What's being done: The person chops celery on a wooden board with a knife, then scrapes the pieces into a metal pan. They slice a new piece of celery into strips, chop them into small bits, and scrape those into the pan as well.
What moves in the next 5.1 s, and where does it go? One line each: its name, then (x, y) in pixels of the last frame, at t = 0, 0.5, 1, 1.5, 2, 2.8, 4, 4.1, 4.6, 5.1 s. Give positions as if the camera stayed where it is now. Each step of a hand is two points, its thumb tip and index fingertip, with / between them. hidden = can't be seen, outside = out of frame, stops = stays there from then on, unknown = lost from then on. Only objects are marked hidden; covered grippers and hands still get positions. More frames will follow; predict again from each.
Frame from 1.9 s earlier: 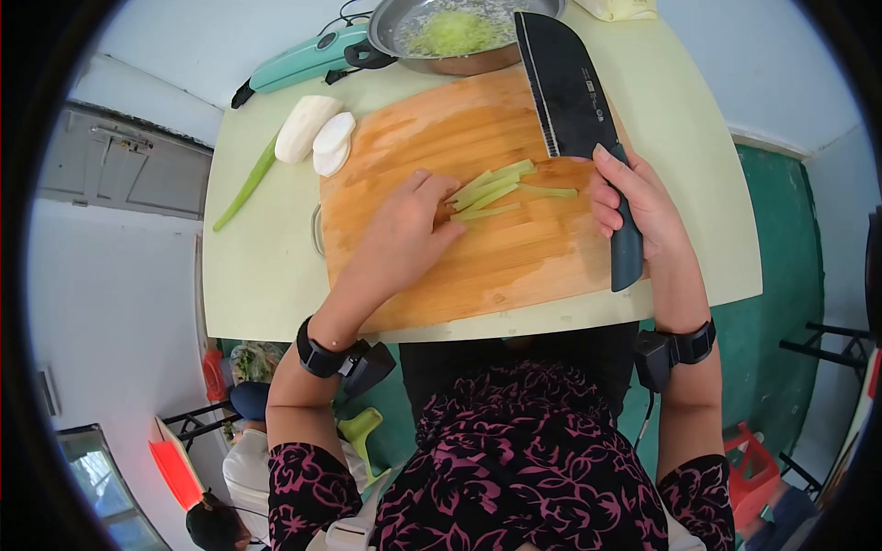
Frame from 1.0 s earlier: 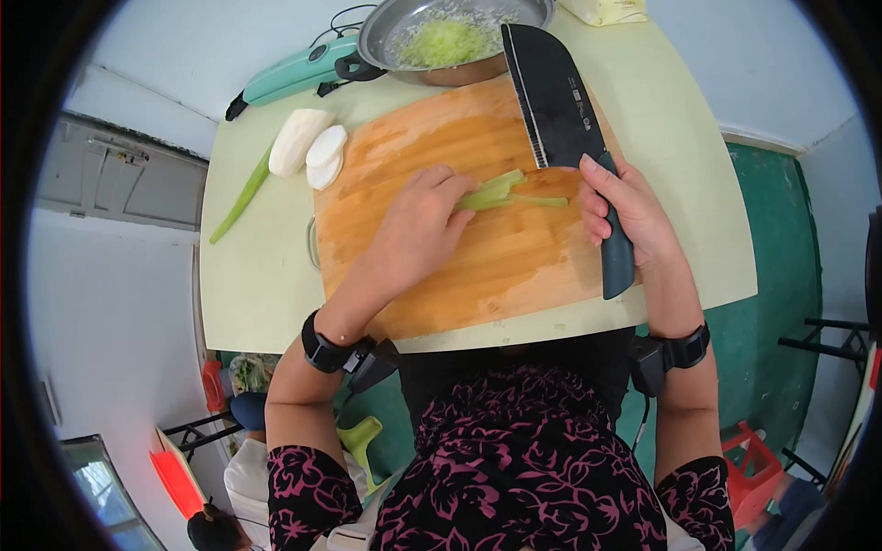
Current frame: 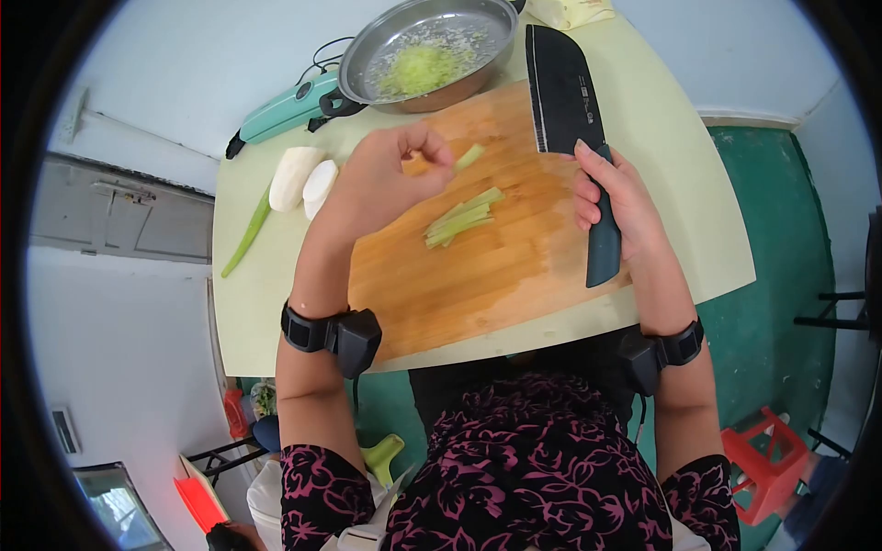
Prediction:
black kitchen knife: (577, 131) (572, 142) (551, 245) (523, 252) (519, 257) (522, 253) (507, 247) (506, 241) (512, 227) (499, 226)
left hand: (451, 179)/(444, 174) (453, 229)/(443, 197) (460, 237)/(452, 207) (461, 236)/(453, 207) (463, 235)/(458, 203) (450, 219)/(444, 214) (462, 233)/(451, 212) (464, 233)/(452, 212) (469, 229)/(461, 209) (470, 228)/(465, 221)
right hand: (577, 142)/(574, 160) (569, 170)/(574, 181) (570, 300)/(570, 266) (540, 315)/(545, 275) (540, 320)/(543, 279) (544, 319)/(545, 278) (533, 312)/(534, 272) (537, 305)/(538, 265) (551, 280)/(556, 260) (548, 290)/(549, 267)

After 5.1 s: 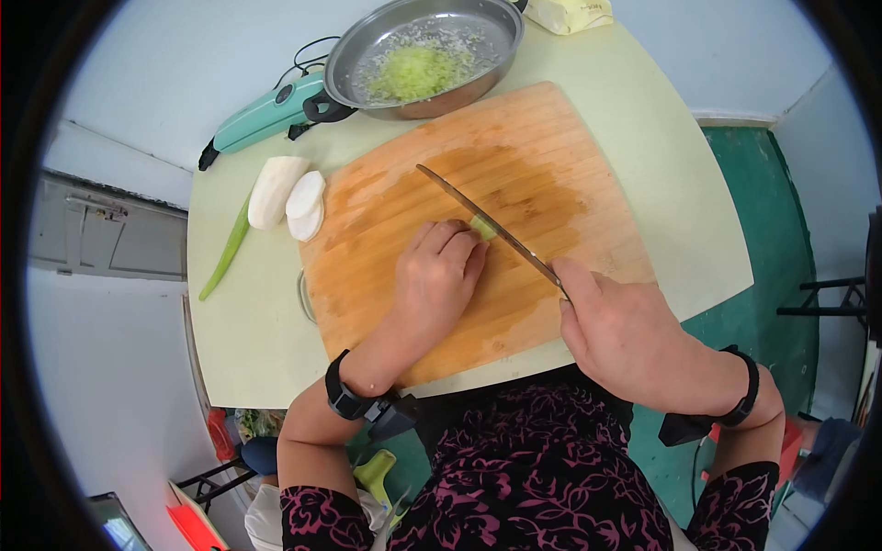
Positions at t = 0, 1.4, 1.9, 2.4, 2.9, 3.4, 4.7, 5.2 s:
black kitchen knife: (520, 248) (510, 232) (513, 257) (506, 241) (496, 241) (505, 254) (485, 226) (487, 246)
right hand: (573, 314)/(574, 291) (557, 304)/(559, 284) (578, 329)/(578, 309) (566, 312)/(573, 295) (552, 307)/(556, 286) (566, 319)/(573, 307) (532, 276)/(542, 262) (545, 306)/(555, 295)

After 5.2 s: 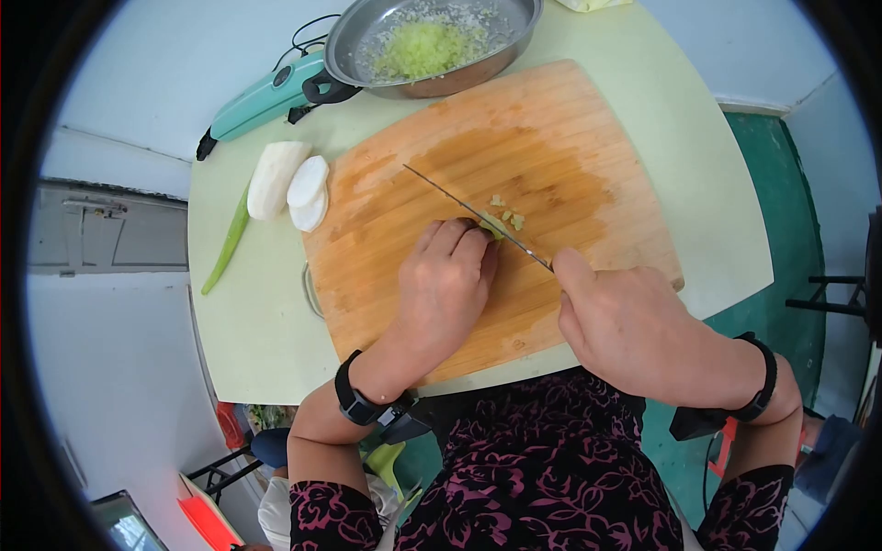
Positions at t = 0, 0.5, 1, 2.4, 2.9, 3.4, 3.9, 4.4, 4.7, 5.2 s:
black kitchen knife: (511, 240) (497, 236) (507, 241) (498, 226) (482, 241) (492, 247) (492, 230) (479, 245) (487, 236) (473, 247)
bunch of celery strips: (495, 227) (493, 223) (492, 229) (480, 241) (479, 228) (479, 240) (476, 247) (480, 236) (476, 249) (479, 236)
left hand: (486, 248)/(481, 243) (485, 251)/(484, 239) (482, 250)/(478, 238) (474, 257)/(468, 242) (470, 260)/(472, 246) (467, 261)/(466, 249) (468, 260)/(463, 249) (466, 268)/(468, 253) (466, 267)/(461, 253) (468, 270)/(467, 257)
right hand: (574, 307)/(585, 296) (565, 305)/(571, 289) (574, 307)/(581, 293) (553, 285)/(561, 267) (550, 303)/(554, 284) (556, 302)/(562, 287) (544, 281)/(550, 263) (544, 302)/(550, 285) (547, 288)/(553, 269) (541, 301)/(547, 283)

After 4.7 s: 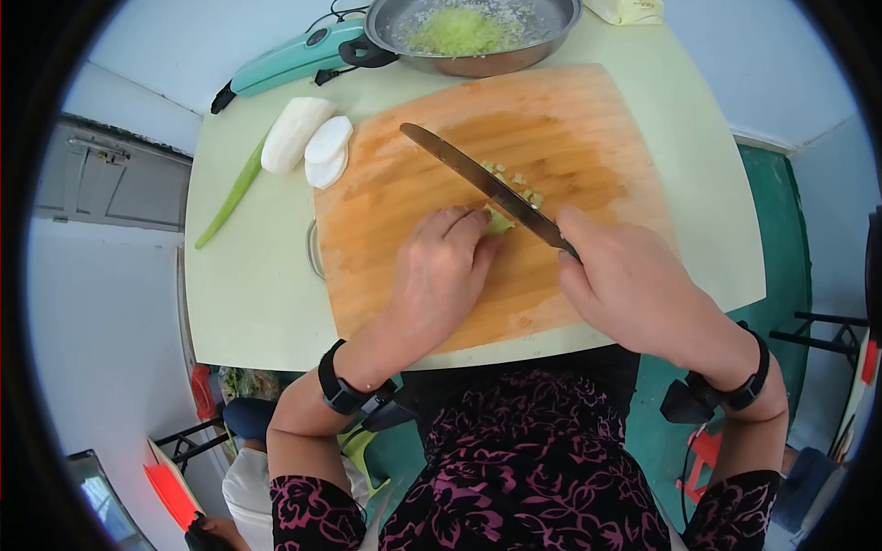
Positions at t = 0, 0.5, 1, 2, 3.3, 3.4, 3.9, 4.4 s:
black kitchen knife: (515, 204) (497, 215) (510, 224) (511, 225) (508, 231) (502, 227) (507, 231) (503, 215)
left hand: (485, 237)/(482, 222) (486, 241)/(487, 227) (484, 243)/(483, 228) (483, 244)/(485, 223) (480, 250)/(484, 237) stops
right hand: (568, 261)/(575, 244) (559, 275)/(565, 260) (568, 279)/(576, 266) (564, 275)/(570, 259) (566, 291)/(574, 278) (559, 287)/(567, 274) (561, 287)/(572, 275) (561, 275)/(571, 262)

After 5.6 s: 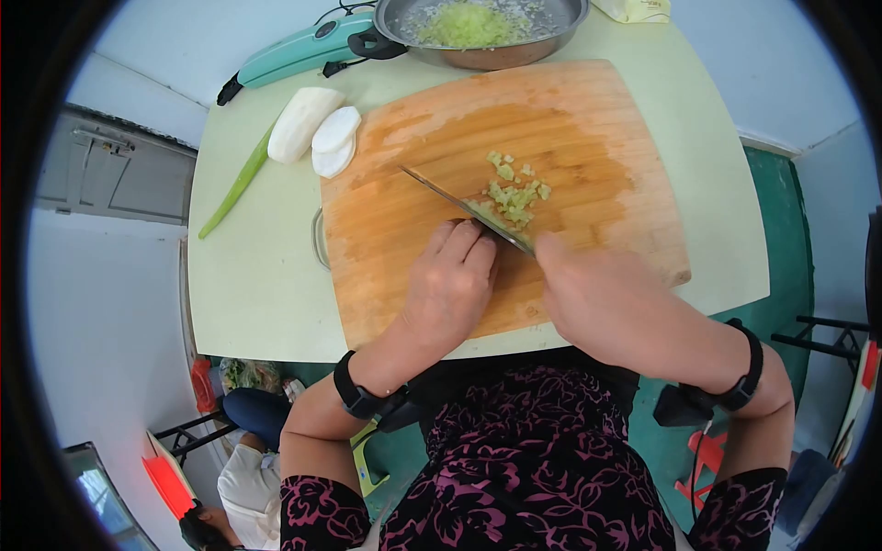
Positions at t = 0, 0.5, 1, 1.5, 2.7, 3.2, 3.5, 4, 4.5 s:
black kitchen knife: (496, 227) (507, 229) (492, 217) (499, 238) (485, 230) (491, 213) (484, 241) (494, 214) (494, 223)
left hand: (485, 251)/(491, 238) (481, 249)/(481, 237) (484, 252)/(487, 239) (477, 252)/(482, 243) (471, 255)/(475, 247) (469, 252)/(471, 246) (465, 252)/(466, 244) (456, 261)/(457, 252) (458, 258)/(460, 250)
right hand: (557, 285)/(565, 269) (565, 284)/(577, 273) (545, 262)/(554, 249) (554, 292)/(563, 278) (543, 274)/(552, 261) (540, 262)/(547, 248) (541, 289)/(553, 276) (550, 261)/(559, 250) (555, 256)/(565, 244)

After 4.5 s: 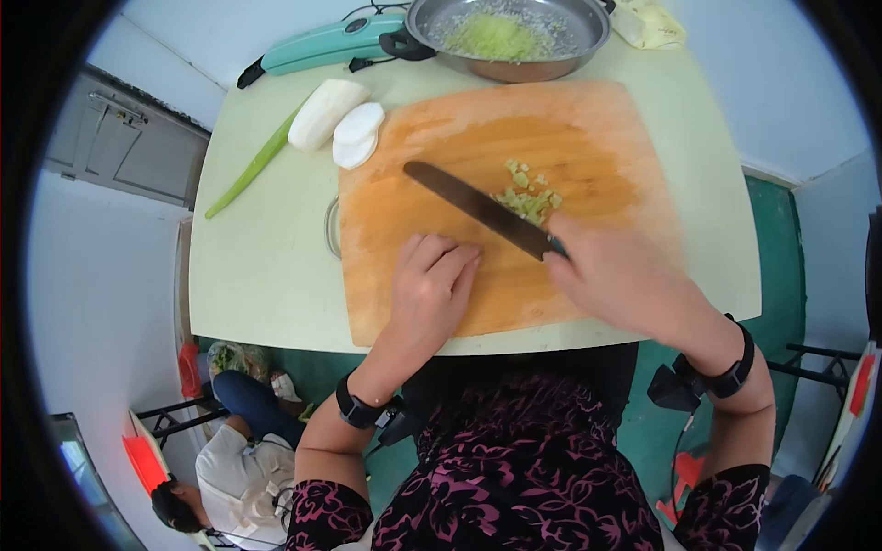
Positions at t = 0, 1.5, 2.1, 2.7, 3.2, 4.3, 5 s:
black kitchen knife: (507, 225) (538, 195) (540, 213) (557, 195) (548, 200) (549, 192) (540, 209)
left hand: (469, 256)/(471, 248) (467, 254)/(462, 246) (512, 253)/(512, 243) (515, 238)/(526, 221) (480, 251)/(474, 239) (491, 259)/(485, 246) (492, 257)/(486, 244)
right hand: (563, 259)/(572, 249) (584, 239)/(555, 170) (588, 255)/(558, 188) (600, 246)/(571, 173) (593, 248)/(558, 182) (590, 243)/(557, 177) (588, 250)/(554, 185)

